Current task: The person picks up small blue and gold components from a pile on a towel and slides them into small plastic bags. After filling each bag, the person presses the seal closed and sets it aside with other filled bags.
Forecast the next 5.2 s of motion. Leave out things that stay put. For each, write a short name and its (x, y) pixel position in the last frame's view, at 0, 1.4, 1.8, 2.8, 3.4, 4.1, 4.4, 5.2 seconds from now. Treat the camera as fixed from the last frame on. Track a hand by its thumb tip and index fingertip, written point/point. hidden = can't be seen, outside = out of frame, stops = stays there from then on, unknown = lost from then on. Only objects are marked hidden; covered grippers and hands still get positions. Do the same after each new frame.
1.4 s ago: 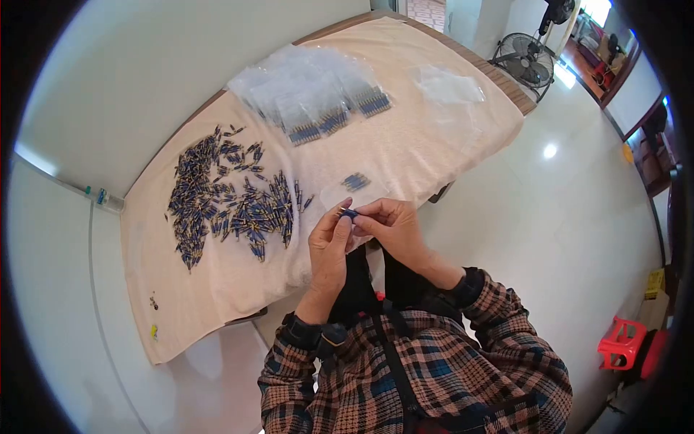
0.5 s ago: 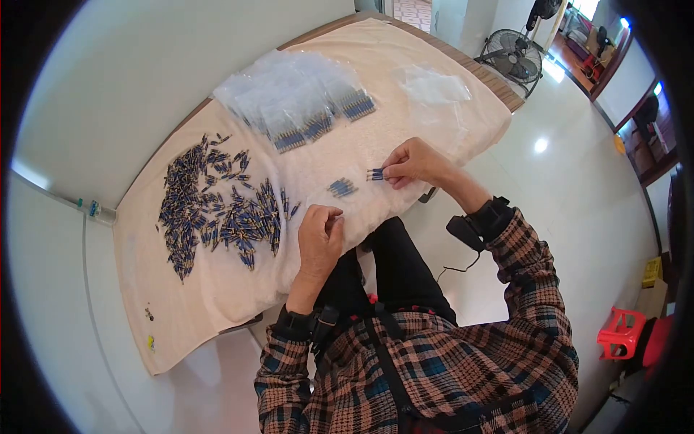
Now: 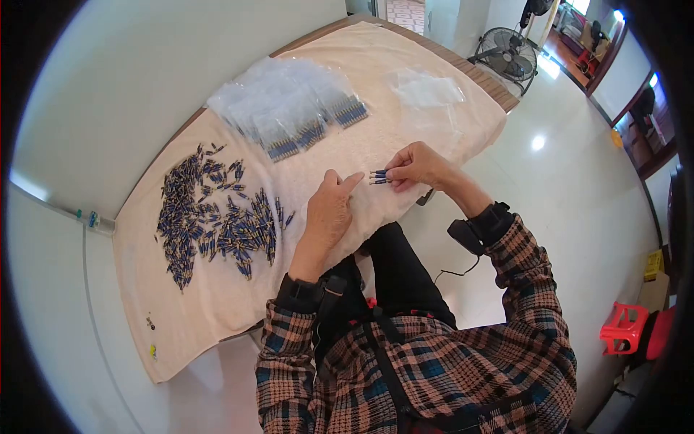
small bunch of blue and gold components: (380, 177) (353, 203) (355, 204) (349, 210) (347, 209) (344, 205) (349, 208) hidden
clear plastic bag with components: (354, 193) (350, 206) (339, 201) (336, 204) (334, 205) (329, 206) stops
left hand: (346, 193)/(356, 180) (345, 191)/(346, 185) (330, 216)/(326, 197) (331, 210)/(321, 193) (332, 218)/(320, 197) (333, 219)/(320, 202) (281, 245)/(270, 240) (262, 244)/(255, 240)
right hand: (387, 173)/(386, 174) (366, 200)/(363, 197) (372, 202)/(366, 189) (365, 204)/(362, 195) (364, 205)/(361, 194) (361, 204)/(358, 192) (369, 195)/(360, 186) (307, 253)/(302, 250)

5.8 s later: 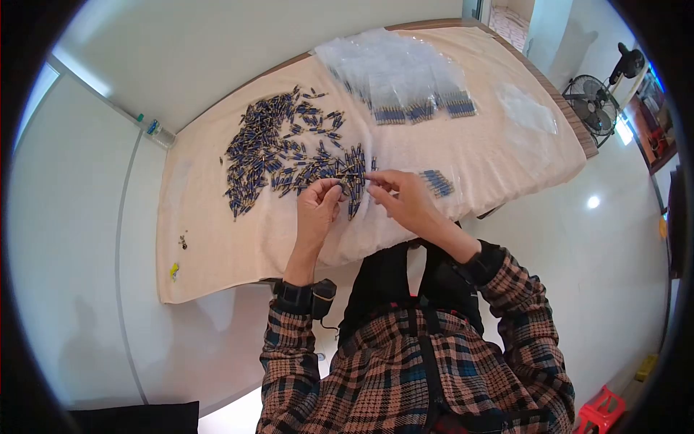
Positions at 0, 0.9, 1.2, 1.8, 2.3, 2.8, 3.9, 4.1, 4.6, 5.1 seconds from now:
small bunch of blue and gold components: (340, 189) (342, 181) (347, 181) (357, 198) (364, 198) (388, 220) (443, 240) stops
left hand: (338, 186)/(340, 185) (331, 184)/(334, 181) (338, 183)/(339, 182) (350, 190)/(352, 190) (358, 195)/(361, 196) (380, 220)/(382, 220) (431, 217)/(435, 197) (432, 219)/(436, 196) (432, 214)/(432, 192) (426, 208)/(424, 185)
right hand: (371, 190)/(367, 180) (359, 177)/(354, 175) (362, 184)/(359, 176) (370, 201)/(365, 194) (376, 199)/(374, 191) (399, 220)/(393, 214) (453, 244)/(453, 236) stops

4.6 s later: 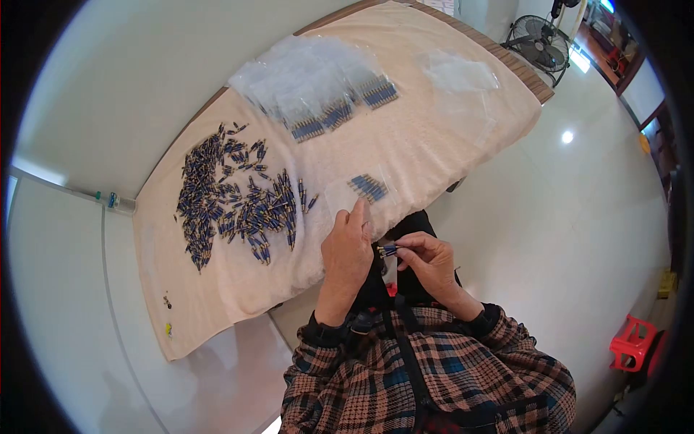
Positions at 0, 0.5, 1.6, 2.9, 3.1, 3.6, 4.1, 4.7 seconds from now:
small bunch of blue and gold components: (388, 251) (388, 252) (415, 170) (385, 185) (387, 189) (391, 187) (387, 188) (382, 199)
clear plastic bag with components: (362, 191) (363, 190) (387, 186) (384, 192) (385, 194) (386, 195) (384, 199) (380, 198)
left hand: (366, 225)/(361, 202) (360, 220)/(352, 196) (378, 182)/(393, 168) (374, 182)/(376, 177) stops
right hand: (400, 251)/(397, 243) (399, 251)/(395, 243) (426, 171)/(423, 165) (397, 187)/(396, 182) (401, 188)/(400, 186) (399, 187)/(398, 184) (395, 187)/(395, 183) (399, 201)/(400, 194)

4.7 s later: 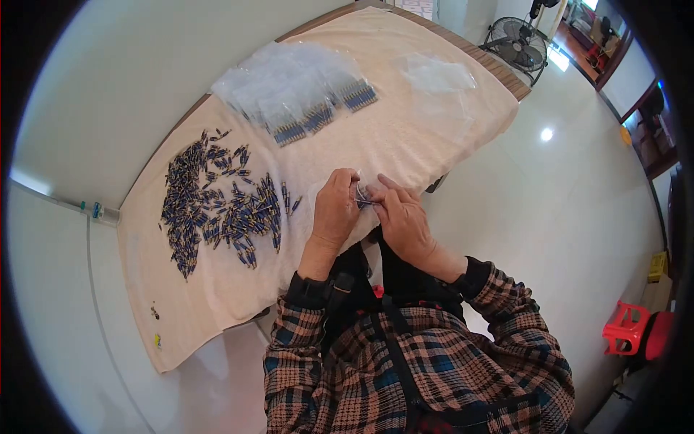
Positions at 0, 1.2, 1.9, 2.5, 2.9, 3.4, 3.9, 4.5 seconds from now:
clear plastic bag with components: (362, 196) (352, 195) (344, 196) (329, 197) (334, 196) (336, 199) (338, 198) (343, 199)
left hand: (353, 182)/(355, 177) (345, 198)/(339, 176) (332, 197)/(324, 194) (321, 195)/(325, 192) (322, 194)/(329, 190) (322, 197)/(325, 184) (326, 217)/(309, 198) (332, 217)/(326, 208)
right hand: (381, 198)/(382, 191) (374, 203)/(375, 189) (361, 189)/(362, 182) (345, 184)/(340, 178) (348, 185)/(345, 181) (352, 185)/(353, 185) (366, 186)/(371, 180) (365, 195)/(371, 193)

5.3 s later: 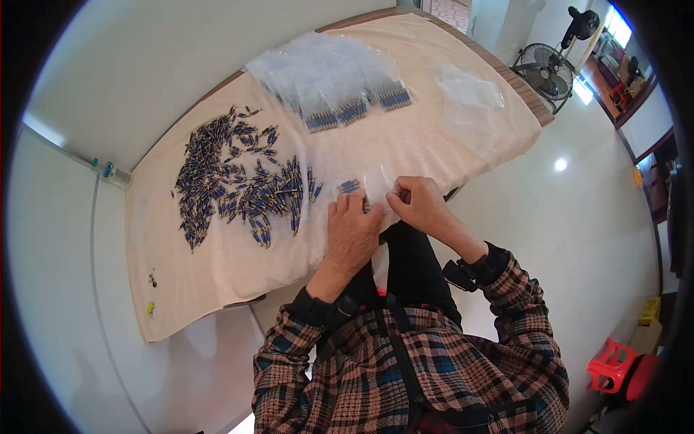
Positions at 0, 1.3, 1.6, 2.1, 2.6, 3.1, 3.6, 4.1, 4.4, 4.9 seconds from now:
clear plastic bag with components: (363, 188) (368, 177) (393, 133) (384, 90) (387, 96) stops
empty clear plastic bag: (474, 123) (474, 123) (474, 123) (474, 123) (474, 123) (471, 130) (392, 185) (334, 224) (332, 221) (330, 220)
left hand: (376, 220)/(378, 209) (348, 182)/(348, 169) (350, 229)/(349, 216) (353, 231)/(350, 222) (355, 232)/(354, 225) unknown
right hand: (390, 197)/(402, 200) (389, 159)/(390, 156) (400, 117)/(399, 115) (382, 70)/(380, 69) (417, 94)/(419, 78) (463, 146)/(474, 127) (421, 189)/(410, 192) (360, 229)/(352, 236) (354, 238)/(346, 239) (361, 224)/(366, 231)

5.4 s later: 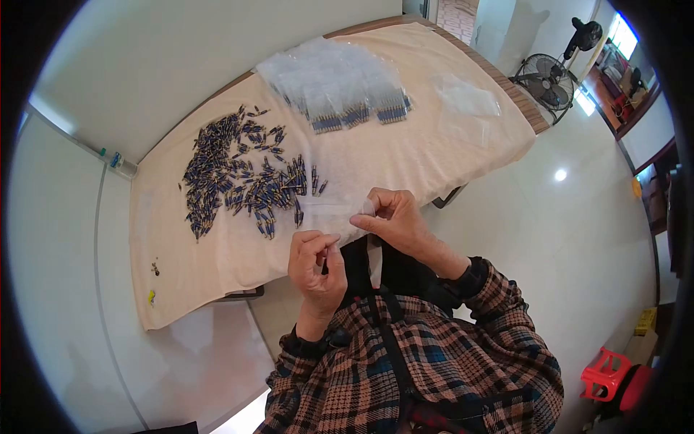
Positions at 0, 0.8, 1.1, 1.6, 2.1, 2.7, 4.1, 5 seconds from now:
empty clear plastic bag: (331, 218) (350, 231) (359, 225) (360, 220) (360, 197) (365, 185) hidden hidden
left hand: (335, 243)/(330, 234) (347, 227)/(343, 224) (349, 230)/(348, 224) (349, 232)/(350, 231) (333, 205)/(328, 201) (338, 188)/(341, 198) (264, 212)/(246, 193) (274, 201)/(266, 180)
right hand: (353, 218)/(368, 223) (358, 230)/(363, 224) (367, 216)/(373, 212) (370, 205)/(375, 199) (380, 184)/(376, 186) (394, 173)/(390, 172) (289, 198)/(276, 171) (284, 194)/(273, 180)

